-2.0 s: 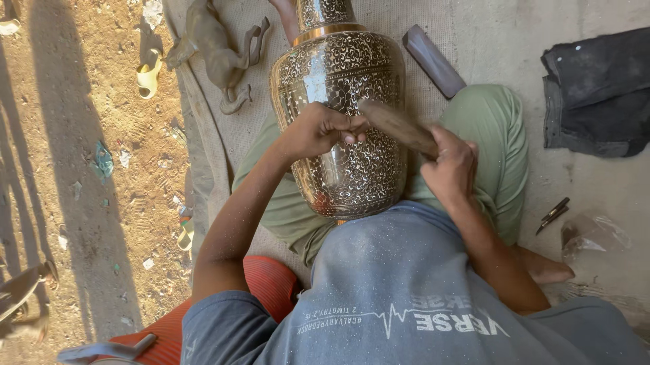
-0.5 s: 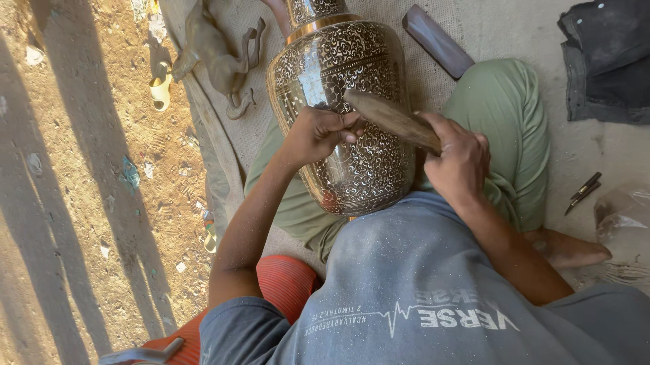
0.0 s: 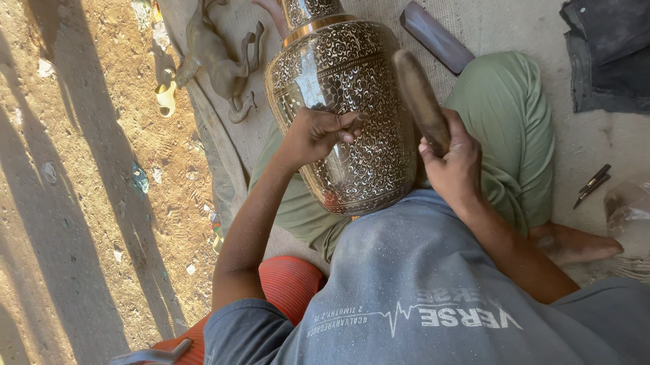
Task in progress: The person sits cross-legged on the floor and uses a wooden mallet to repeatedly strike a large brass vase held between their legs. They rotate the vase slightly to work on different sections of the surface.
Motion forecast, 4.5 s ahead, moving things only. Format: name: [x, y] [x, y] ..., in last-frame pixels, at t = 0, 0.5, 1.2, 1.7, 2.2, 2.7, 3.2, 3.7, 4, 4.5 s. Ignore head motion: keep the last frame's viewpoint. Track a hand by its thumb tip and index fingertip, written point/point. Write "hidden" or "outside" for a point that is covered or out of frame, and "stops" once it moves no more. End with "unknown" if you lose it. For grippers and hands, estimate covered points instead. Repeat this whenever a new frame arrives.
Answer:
wooden mallet: [421, 101] [398, 121] [409, 102] [407, 119] [416, 112] [484, 85] [456, 113] [513, 84] [468, 107] [516, 81]
small metal chisel: [360, 119] [354, 120] [358, 119] [366, 121] [361, 118] [391, 123] [399, 120] [405, 118] [409, 115] [403, 116]
large engraved brass vase: [340, 104] [340, 104] [340, 104] [340, 104] [344, 103] [351, 104] stops
left hand: [355, 133]/[363, 119] [354, 132]/[361, 121] [355, 130]/[362, 120] [363, 132]/[372, 129] [361, 139]/[368, 113] [380, 136]/[392, 123] [391, 138]/[404, 116] [398, 133]/[413, 114] [401, 133]/[410, 123] [395, 135]/[404, 124]
right hand: [424, 140]/[433, 108] [430, 145]/[423, 115] [425, 138]/[429, 115] [431, 136]/[427, 116] [428, 145]/[440, 118] [439, 138]/[450, 107] [462, 137]/[467, 113] [460, 130]/[474, 121] [475, 131]/[476, 111] [461, 134]/[471, 108]

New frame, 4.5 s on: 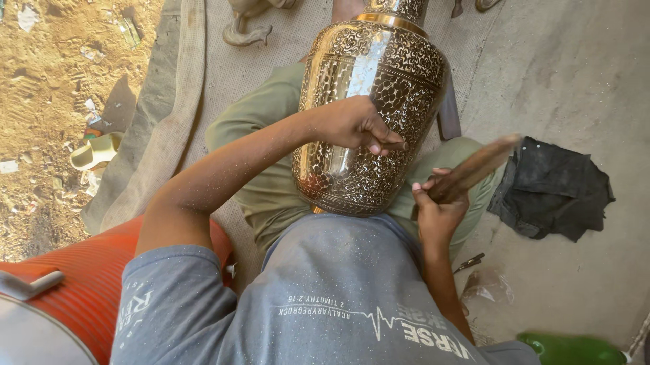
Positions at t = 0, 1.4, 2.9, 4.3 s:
wooden mallet: [474, 169] [476, 179] [460, 159] [442, 153]
left hand: [381, 157]/[393, 152] [379, 157]/[401, 154] [380, 148]/[405, 135] [390, 155]/[412, 144]

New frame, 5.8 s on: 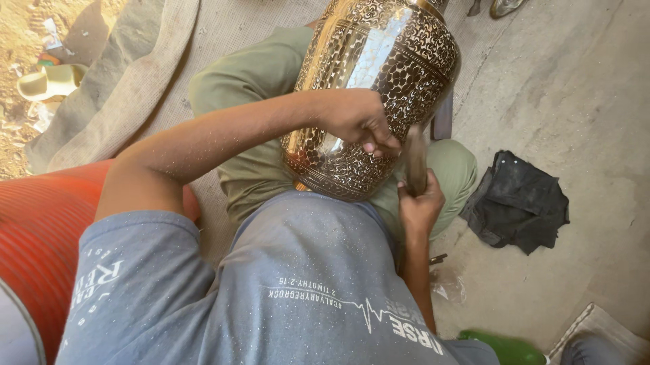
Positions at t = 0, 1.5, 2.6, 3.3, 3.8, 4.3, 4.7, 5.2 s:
wooden mallet: [415, 160] [473, 161] [430, 140] [423, 124] [423, 105] [469, 79] [452, 92] [465, 79]
small metal chisel: [392, 150] [402, 135] [404, 127] [389, 112] [381, 108] [387, 107] stops
left hand: [381, 156]/[394, 157] [389, 147]/[395, 143] [388, 145]/[412, 124] [373, 125]/[396, 105] [371, 120]/[391, 100] [374, 121]/[392, 100] stops
right hand: [400, 184]/[410, 173] [415, 176]/[445, 164] [435, 171]/[444, 150] [431, 158]/[435, 142] [456, 118]/[448, 106] [445, 126]/[458, 100] [449, 126]/[457, 97] [440, 129]/[455, 99]

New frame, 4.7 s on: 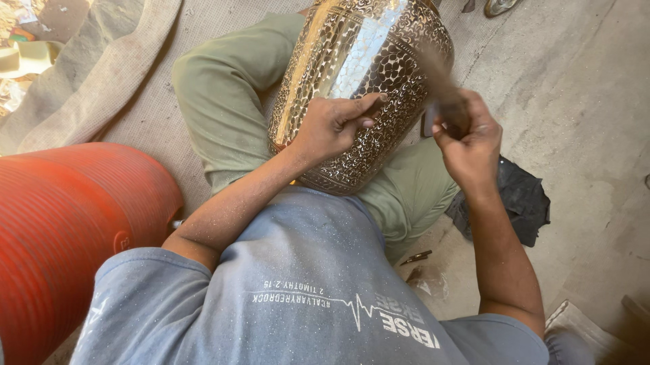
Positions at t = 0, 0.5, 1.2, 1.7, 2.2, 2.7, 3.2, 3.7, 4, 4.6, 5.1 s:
wooden mallet: [443, 89] [457, 77] [415, 104] [419, 84] [413, 86] [445, 75] [411, 91] [451, 75] [407, 96] [442, 74] [409, 93]
small metal chisel: [379, 101] [383, 102] [379, 105] [370, 97] [368, 94] [366, 96] [366, 96] [367, 97] [364, 102] [367, 98] [362, 94]
left hand: [369, 119]/[383, 98] [368, 116]/[387, 97] [366, 117]/[384, 97] [365, 115]/[375, 88] [365, 111]/[375, 83] [364, 111]/[372, 84] [366, 111]/[369, 84] [365, 113]/[371, 84] [364, 112]/[372, 87] [364, 112]/[372, 86] [354, 115]/[367, 87]
right hand: [439, 124]/[448, 95] [430, 126]/[446, 96] [437, 124]/[428, 107] [433, 117]/[441, 84] [450, 115]/[445, 102] [439, 100]/[442, 85] [452, 109]/[442, 90] [434, 105]/[443, 81] [441, 106]/[431, 89] [428, 100]/[438, 70] [430, 132]/[437, 108]

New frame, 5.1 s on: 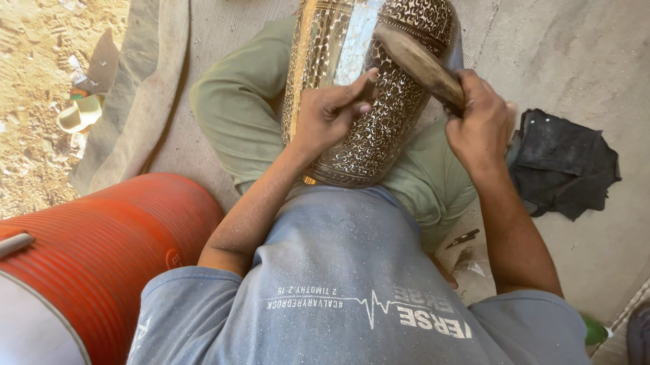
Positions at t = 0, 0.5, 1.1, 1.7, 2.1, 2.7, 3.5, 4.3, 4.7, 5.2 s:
wooden mallet: [424, 68] [442, 51] [456, 58] [433, 73] [410, 83] [403, 89] [485, 60] [487, 48] [455, 49] [467, 59]
small metal chisel: [371, 80] [364, 82] [365, 85] [365, 88] [364, 88] [362, 92] [384, 86] [386, 78] stops
left hand: [368, 103]/[375, 72] [357, 103]/[367, 75] [355, 102]/[369, 76] [353, 103]/[370, 85] [352, 101]/[371, 84] [350, 101]/[368, 89] [365, 101]/[386, 82] [382, 98]/[390, 68] [381, 94]/[388, 66] [381, 94]/[394, 66]
right hand: [455, 104]/[457, 77] [426, 96]/[440, 61] [424, 98]/[440, 69] [431, 104]/[442, 77] [440, 113]/[435, 86] [443, 115]/[436, 89] [443, 109]/[465, 83] [459, 95]/[474, 64] [481, 85]/[479, 66] [486, 85]/[478, 67]

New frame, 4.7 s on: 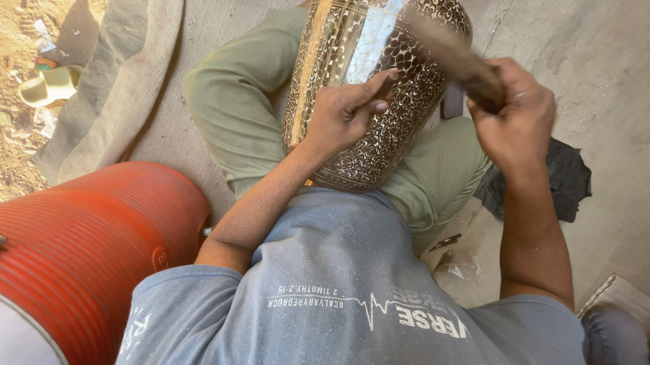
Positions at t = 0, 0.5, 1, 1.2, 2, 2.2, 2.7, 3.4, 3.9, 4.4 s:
wooden mallet: [457, 59] [469, 70] [435, 69] [432, 71] [451, 87] [539, 157] [561, 208] [456, 48] outside [454, 10]
small metal chisel: [390, 80] [394, 78] [394, 79] [393, 81] [321, 62] [287, 64] [280, 54] [383, 23] [390, 27] [391, 29]
left hand: [383, 98]/[394, 71] [383, 98]/[399, 71] [386, 97]/[402, 71] [388, 95]/[402, 72] [330, 81]/[325, 50] [298, 85]/[285, 47] [294, 75]/[285, 39] [384, 48]/[391, 14] [397, 47]/[401, 11] [397, 43]/[408, 20]
right hand: [479, 97]/[479, 78] [484, 98]/[480, 80] [478, 92]/[470, 70] [481, 91]/[465, 73] [386, 180]/[405, 95] outside/[409, 151] outside/[457, 206] [445, 96]/[474, 70] [479, 16]/outside [496, 21]/[481, 8]

